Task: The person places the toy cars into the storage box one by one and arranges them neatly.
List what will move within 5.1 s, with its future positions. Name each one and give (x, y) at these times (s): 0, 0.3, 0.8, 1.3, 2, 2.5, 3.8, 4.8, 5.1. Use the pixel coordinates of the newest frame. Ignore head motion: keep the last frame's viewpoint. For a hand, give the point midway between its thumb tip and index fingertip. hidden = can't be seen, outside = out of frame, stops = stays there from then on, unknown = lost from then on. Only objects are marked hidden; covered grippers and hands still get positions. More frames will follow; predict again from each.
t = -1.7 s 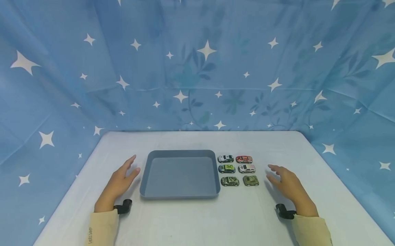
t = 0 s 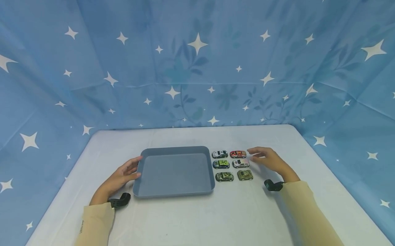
red toy car: (238, 154) (238, 154) (238, 154) (237, 154) (238, 153) (236, 152) (219, 154) (202, 155) (196, 154)
right hand: (253, 156) (250, 153) (244, 152) (242, 155) (242, 154) (240, 153) (224, 155) (208, 157) (201, 156)

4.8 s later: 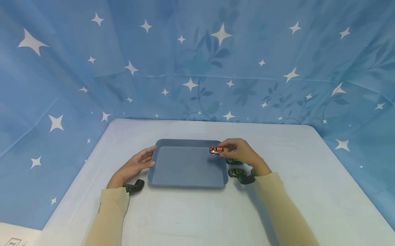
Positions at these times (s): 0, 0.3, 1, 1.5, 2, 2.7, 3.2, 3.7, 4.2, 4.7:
red toy car: (217, 150) (211, 148) (201, 147) (193, 148) (186, 149) (178, 150) (172, 152) (168, 151) stops
right hand: (223, 152) (217, 151) (206, 149) (198, 149) (191, 150) (183, 149) (177, 151) (173, 151) (172, 151) (178, 149)

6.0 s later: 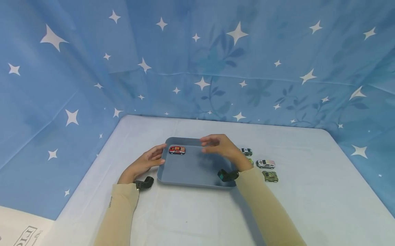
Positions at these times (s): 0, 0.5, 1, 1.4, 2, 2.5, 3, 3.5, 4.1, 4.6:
right hand: (204, 146) (212, 147) (218, 150) (223, 151) (233, 154) (242, 155) (252, 156) (261, 155) (266, 155) (269, 156)

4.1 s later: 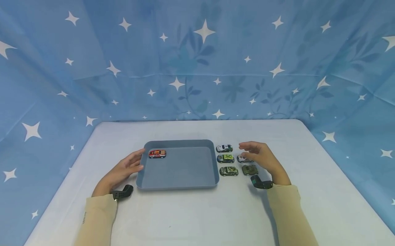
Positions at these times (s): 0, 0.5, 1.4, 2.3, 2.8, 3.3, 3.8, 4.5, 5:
white and pink toy car: (245, 159) (245, 159) (246, 158) (246, 156) (244, 153) (239, 153) (234, 154) (224, 155) (216, 157)
right hand: (244, 150) (247, 151) (250, 159) (250, 158) (247, 155) (243, 155) (237, 155) (229, 156) (220, 158)

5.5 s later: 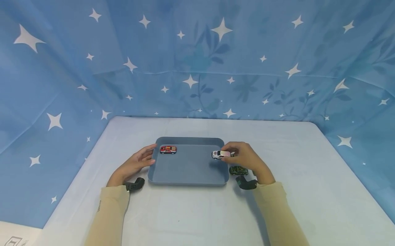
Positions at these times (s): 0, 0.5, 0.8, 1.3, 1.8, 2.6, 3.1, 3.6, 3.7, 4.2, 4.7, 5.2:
white and pink toy car: (221, 155) (212, 154) (207, 154) (201, 155) (195, 156) (186, 156) (182, 156) (177, 157) (176, 157) (170, 156) (167, 159) (165, 158)
right hand: (225, 157) (216, 155) (211, 156) (204, 157) (199, 157) (190, 157) (185, 157) (180, 157) (179, 157) (174, 156) (170, 159) (168, 159)

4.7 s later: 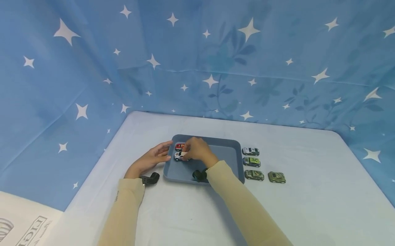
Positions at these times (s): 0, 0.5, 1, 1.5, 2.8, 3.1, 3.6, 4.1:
right hand: (186, 157) (184, 157) (184, 155) (187, 153) (209, 153) (216, 155) (226, 158) (236, 162)

